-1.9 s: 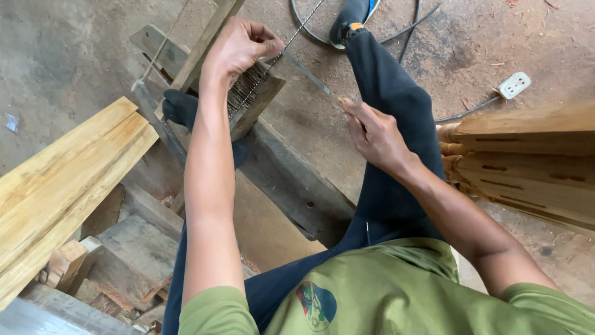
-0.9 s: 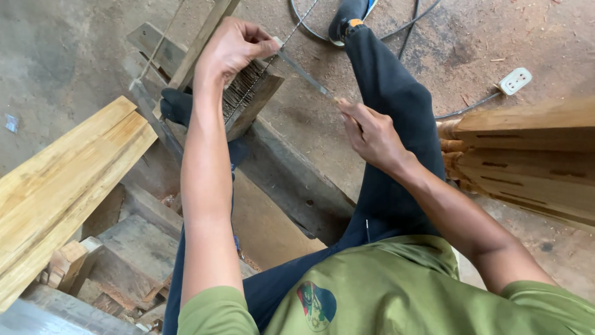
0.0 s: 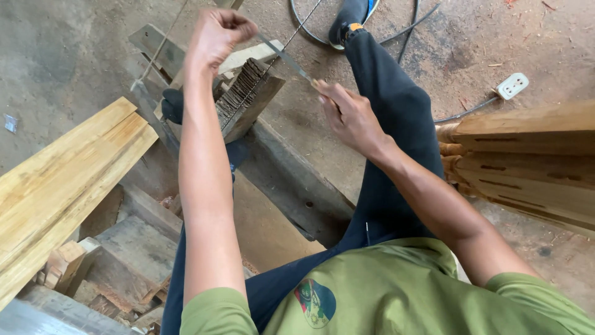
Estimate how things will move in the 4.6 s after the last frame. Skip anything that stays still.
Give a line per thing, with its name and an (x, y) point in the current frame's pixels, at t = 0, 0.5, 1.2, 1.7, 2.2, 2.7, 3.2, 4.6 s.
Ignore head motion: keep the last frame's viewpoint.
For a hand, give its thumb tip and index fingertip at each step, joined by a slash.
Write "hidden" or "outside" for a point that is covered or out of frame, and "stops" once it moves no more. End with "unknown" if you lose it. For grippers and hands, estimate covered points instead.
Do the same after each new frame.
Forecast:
metal file with wooden handle: (294, 65) (289, 62) (307, 84) (279, 59) (285, 60) (299, 74) (280, 60) (310, 88)
left hand: (260, 29)/(255, 25) (257, 28)/(251, 27) (270, 49)/(269, 46) (246, 24)/(239, 24) (252, 21)/(247, 18) (265, 44)/(261, 39) (245, 22)/(240, 20) (274, 56)/(272, 53)
right hand: (323, 98)/(314, 83) (318, 93)/(312, 84) (339, 117)/(331, 105) (306, 89)/(301, 80) (318, 95)/(310, 82) (328, 108)/(322, 96) (308, 94)/(305, 86) (341, 122)/(335, 110)

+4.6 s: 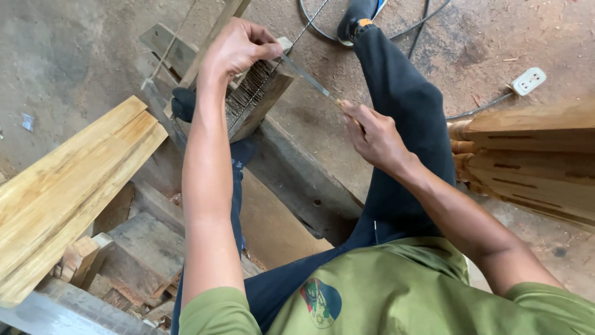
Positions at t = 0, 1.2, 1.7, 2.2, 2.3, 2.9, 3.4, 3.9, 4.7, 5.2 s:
metal file with wooden handle: (317, 85) (289, 66) (288, 67) (293, 71) (286, 65) (313, 91) (271, 55) (313, 91) (286, 72) (287, 73)
left hand: (281, 52)/(279, 50) (254, 34)/(251, 31) (251, 35)/(250, 30) (260, 37)/(256, 35) (253, 30)/(248, 27) (279, 58)/(275, 57) (237, 21)/(234, 20) (278, 58)/(272, 53) (251, 39)/(249, 35) (253, 39)/(249, 37)
right hand: (348, 119)/(342, 107) (317, 99)/(311, 88) (317, 100)/(310, 89) (323, 102)/(316, 92) (312, 97)/(307, 87) (341, 126)/(338, 113) (299, 89)/(295, 79) (341, 124)/(335, 113) (315, 106)/(310, 98) (314, 105)/(308, 94)

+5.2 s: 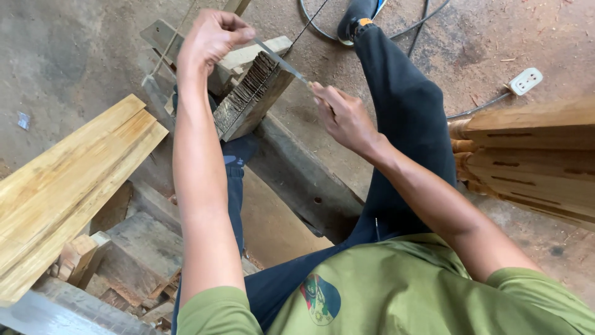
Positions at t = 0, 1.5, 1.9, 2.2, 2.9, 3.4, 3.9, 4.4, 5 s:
metal file with wooden handle: (290, 69) (277, 61) (287, 71) (289, 78) (297, 68) (294, 64) (296, 70) stops
wooden frame saw: (218, 34) (218, 34) (218, 34) (214, 43) (213, 46) (217, 37) stops
left hand: (257, 35)/(252, 33) (244, 27)/(240, 27) (177, 51)/(173, 47) (186, 128)/(177, 141) (182, 118)/(175, 127) (259, 33)/(256, 31) stops
right hand: (318, 101)/(312, 90) (308, 93)/(301, 82) (315, 104)/(310, 96) (315, 110)/(308, 105) (320, 103)/(314, 94) (325, 99)/(319, 89) stops

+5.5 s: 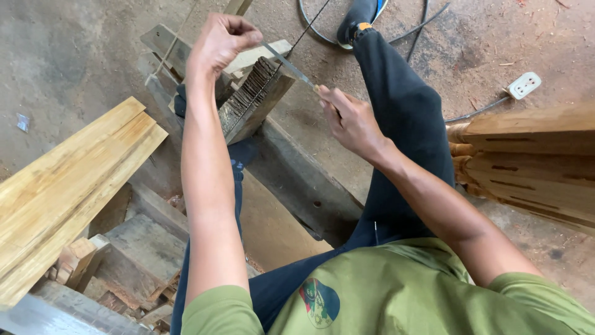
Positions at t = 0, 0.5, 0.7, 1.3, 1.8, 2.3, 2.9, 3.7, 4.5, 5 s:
metal file with wooden handle: (297, 72) (291, 71) (315, 91) (281, 63) (314, 92) (280, 61) (296, 80) (309, 95) (282, 71) (295, 87)
wooden frame saw: (218, 34) (218, 34) (218, 34) (218, 34) (218, 34) (218, 34) (218, 34) (218, 34) (218, 34) (208, 50)
left hand: (262, 39)/(260, 36) (258, 38)/(254, 36) (280, 58)/(276, 55) (246, 28)/(243, 29) (280, 60)/(276, 57) (246, 24)/(242, 24) (263, 51)/(260, 47) (276, 63)/(274, 61) (249, 36)/(245, 34) (187, 126)/(167, 144)
right hand: (325, 102)/(319, 91) (321, 104)/(315, 98) (344, 125)/(340, 115) (308, 95)/(302, 85) (343, 124)/(337, 115) (309, 95)/(301, 87) (324, 113)/(319, 105) (339, 128)/(334, 117) (311, 107)/(305, 98) (326, 121)/(320, 114)

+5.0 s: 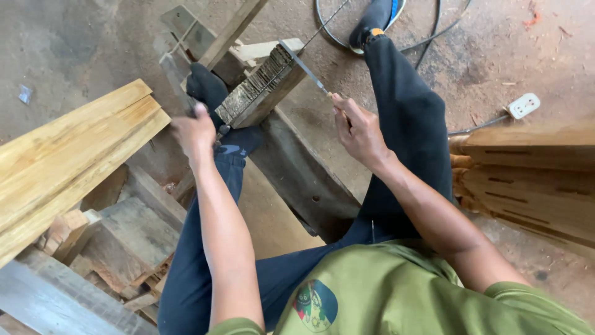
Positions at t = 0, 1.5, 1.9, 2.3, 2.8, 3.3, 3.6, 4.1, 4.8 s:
metal file with wooden handle: (311, 75) (291, 87) (287, 88) (290, 82) (295, 92) (278, 73) (270, 65) (298, 100) (270, 65)
wooden frame saw: (230, 33) (204, 63) (205, 61) (203, 53) stops
left hand: (199, 106)/(177, 122) (198, 128)/(202, 133) (193, 124)/(185, 134) (260, 47)/(261, 40) (271, 59)/(266, 51) (254, 41)/(250, 36) (244, 31)/(224, 29) (273, 66)/(264, 56) (247, 33)/(236, 31)
right hand: (337, 112)/(332, 104) (319, 122)/(313, 116) (317, 124)/(311, 117) (313, 120)/(311, 112) (318, 129)/(316, 119) (299, 108)/(296, 99) (289, 99)/(286, 93) (321, 136)/(318, 126) (290, 99)/(286, 89)

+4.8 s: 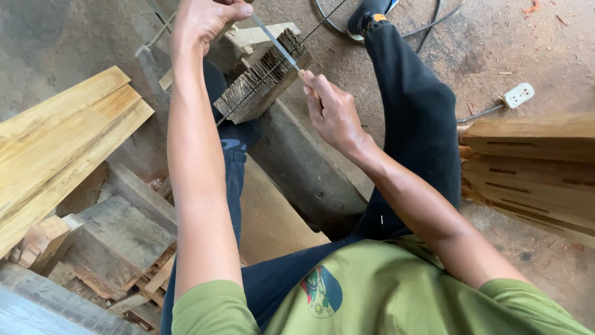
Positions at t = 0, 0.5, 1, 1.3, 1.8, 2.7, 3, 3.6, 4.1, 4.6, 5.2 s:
metal file with wooden handle: (283, 50) (314, 89) (288, 62) (284, 50) (304, 80) (310, 90) (295, 75) (285, 58) (304, 85) (276, 54) (299, 87)
left hand: (252, 13)/(241, 10) (286, 53)/(277, 47) (257, 24)/(251, 18) (250, 11)/outside (276, 45)/(270, 38) (280, 55)/(274, 49) (265, 39)/(260, 33) (255, 17)/outside (275, 49)/(271, 42) (245, 15)/(235, 8) (270, 52)/(265, 45)
right hand: (308, 90)/(304, 78) (342, 130)/(338, 117) (314, 100)/(309, 90) (311, 94)/(308, 81) (331, 120)/(328, 110) (336, 131)/(331, 117) (321, 113)/(315, 100) (312, 103)/(308, 93) (329, 126)/(326, 115) (301, 94)/(300, 89) (325, 127)/(320, 112)

